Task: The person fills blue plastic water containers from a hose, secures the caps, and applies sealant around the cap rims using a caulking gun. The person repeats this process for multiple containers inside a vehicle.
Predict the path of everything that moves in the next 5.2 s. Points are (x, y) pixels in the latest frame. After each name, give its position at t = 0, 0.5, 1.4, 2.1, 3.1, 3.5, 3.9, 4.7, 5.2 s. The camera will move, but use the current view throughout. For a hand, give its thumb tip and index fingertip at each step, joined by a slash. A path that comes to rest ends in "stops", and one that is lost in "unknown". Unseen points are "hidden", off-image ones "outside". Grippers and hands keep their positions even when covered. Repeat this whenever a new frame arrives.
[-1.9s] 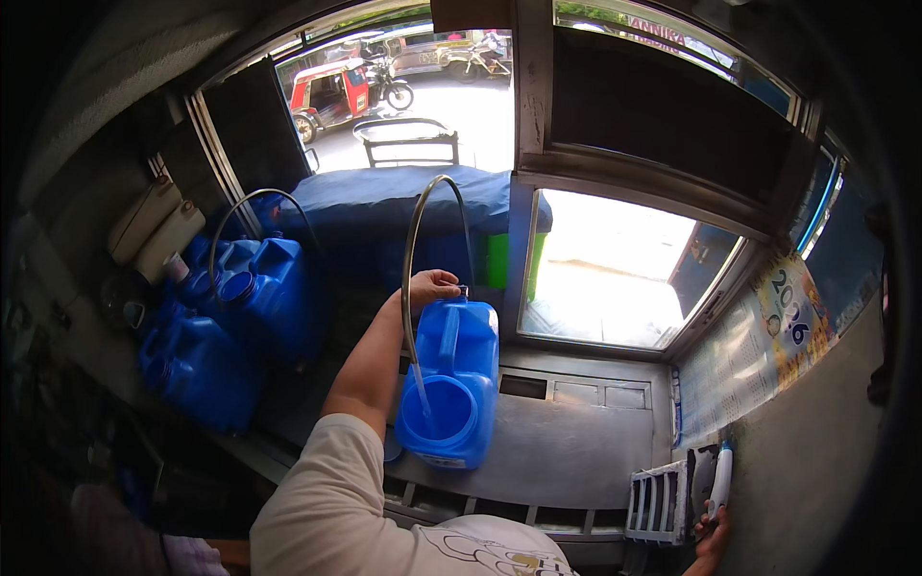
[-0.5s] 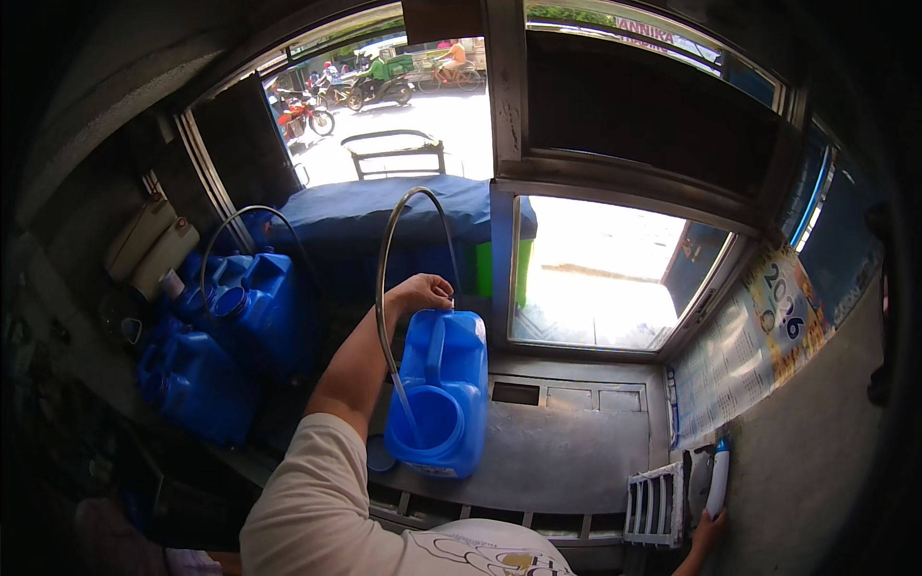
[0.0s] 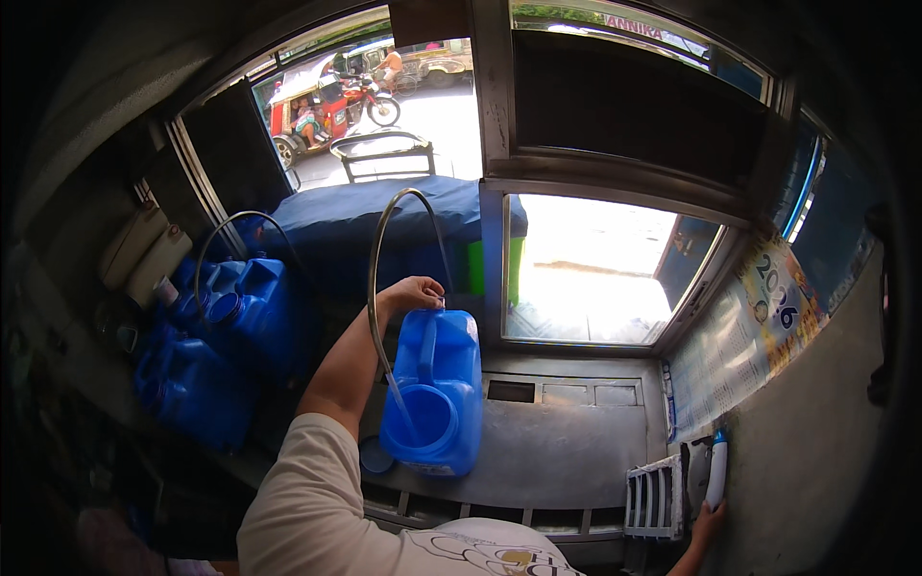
left hand: (442, 306)/(440, 294) (424, 290)/(412, 286) (453, 306)/(441, 298) (465, 308)/(434, 304) (384, 403)/(391, 361) (434, 449)/(382, 390) stops
right hand: (706, 504)/(724, 499) (697, 496)/(716, 496) (706, 507)/(725, 500) (707, 516)/(730, 507) (665, 451)/(678, 437) (670, 462)/(683, 447) (667, 456)/(681, 438) (662, 452)/(673, 439) (654, 453)/(663, 438)

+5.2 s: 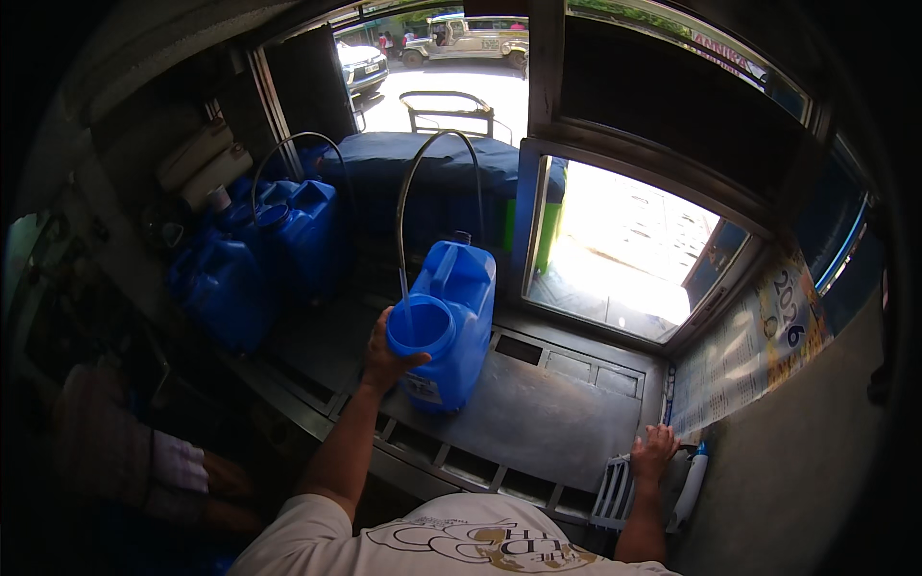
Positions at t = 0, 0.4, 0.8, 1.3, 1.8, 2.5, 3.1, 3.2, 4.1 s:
right hand: (637, 441)/(649, 428) (536, 382)/(537, 362) (576, 178)/(584, 166) (451, 288)/(463, 269) (461, 292)/(472, 278) (447, 293)/(445, 296) (448, 296)/(446, 292) (447, 297)/(444, 294) (454, 293)/(448, 291)

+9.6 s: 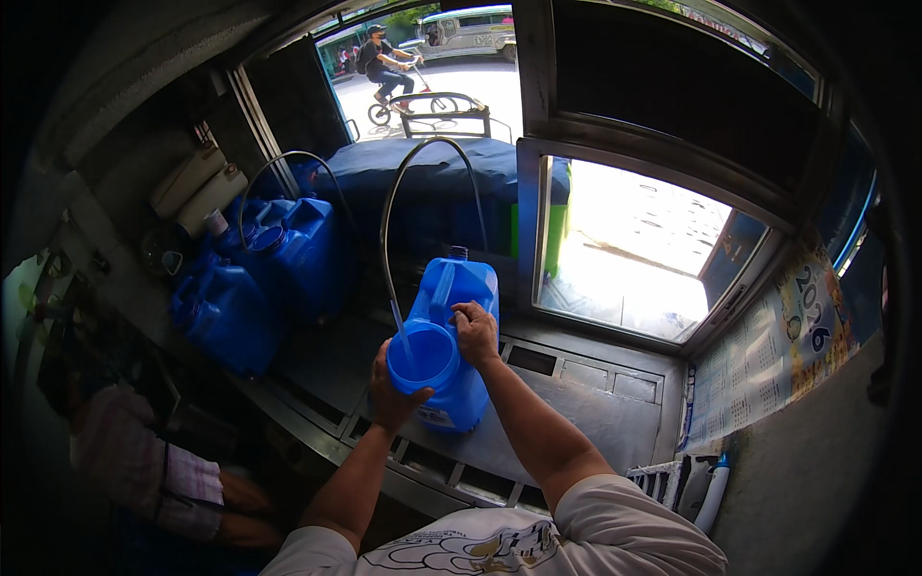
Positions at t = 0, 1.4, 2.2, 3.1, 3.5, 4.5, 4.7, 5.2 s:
left hand: (436, 391)/(385, 342) (436, 392)/(388, 343) (431, 396)/(385, 332) (424, 398)/(397, 338) (420, 407)/(394, 339) (417, 420)/(391, 341) stops

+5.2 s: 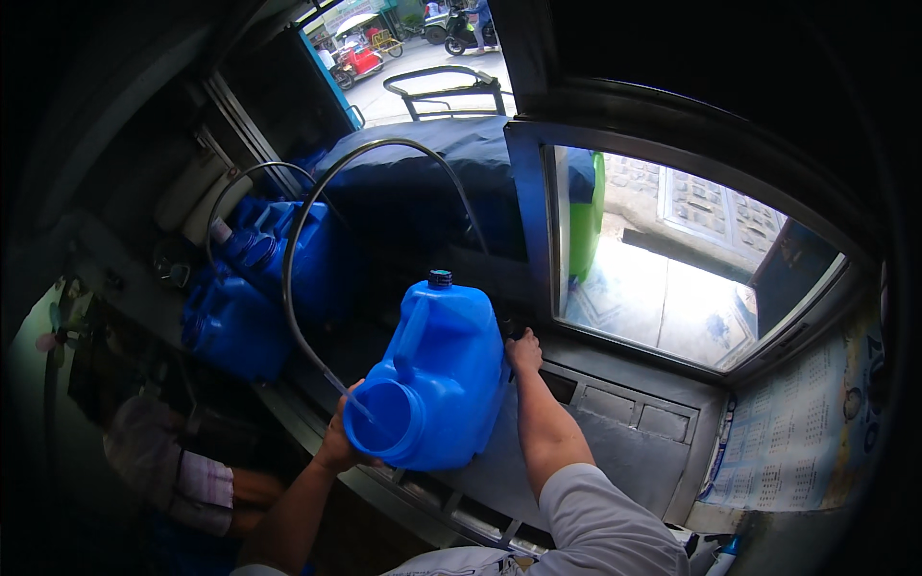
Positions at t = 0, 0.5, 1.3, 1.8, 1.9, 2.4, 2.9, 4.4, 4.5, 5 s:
large blue screw cap: (391, 424) (391, 424) (391, 424) (391, 424) (391, 424) (391, 424) (391, 424) (391, 424) (391, 426) (334, 487)
left hand: (387, 472)/(363, 383) (387, 471)/(364, 382) (394, 469)/(368, 386) (396, 468)/(368, 386) (396, 468)/(369, 386) (399, 466)/(368, 385) (399, 462)/(369, 384) (407, 437)/(410, 433) (406, 442)/(409, 439) (344, 485)/(374, 473)
right hand: (508, 340)/(527, 329) (509, 337)/(523, 324) (514, 338)/(528, 325) (513, 340)/(533, 326) (513, 339)/(533, 325) (516, 334)/(524, 322) (515, 338)/(532, 323) (493, 563)/(511, 551) (467, 555)/(484, 540) (356, 496)/(393, 452)

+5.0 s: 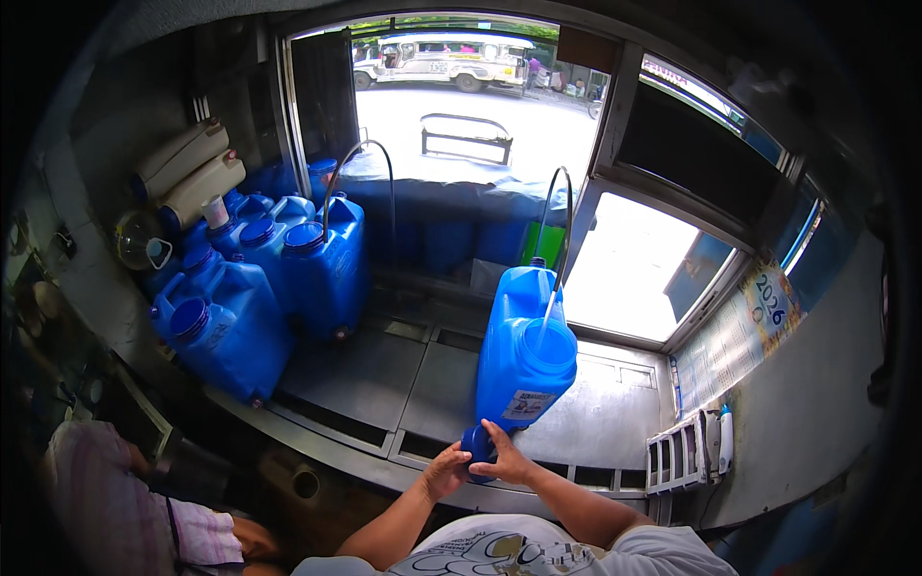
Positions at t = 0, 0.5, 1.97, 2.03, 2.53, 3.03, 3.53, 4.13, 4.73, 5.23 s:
large blue screw cap: (480, 448) (463, 448) (443, 457) (446, 447) (478, 451) (486, 458) (509, 454) (520, 442) (531, 442) (536, 441)
translucent round inner lid: hidden hidden hidden hidden (458, 423) (475, 426) (484, 430) (497, 415) (509, 416) (516, 417)
left hand: (468, 454)/(483, 439) (407, 443)/(462, 432) (396, 437)/(460, 427) (400, 438)/(457, 423) (444, 426)/(452, 426) (469, 423)/(465, 407) (478, 426)/(478, 421) (488, 413)/(490, 411) (502, 414)/(502, 412) (510, 416)/(508, 413)
right hand: (470, 469)/(486, 419) (456, 480)/(465, 414) (443, 493)/(435, 432) (445, 488)/(439, 423) (505, 422)/(485, 419) (546, 404)/(544, 405) (534, 345)/(532, 331) (531, 342)/(534, 331) stops

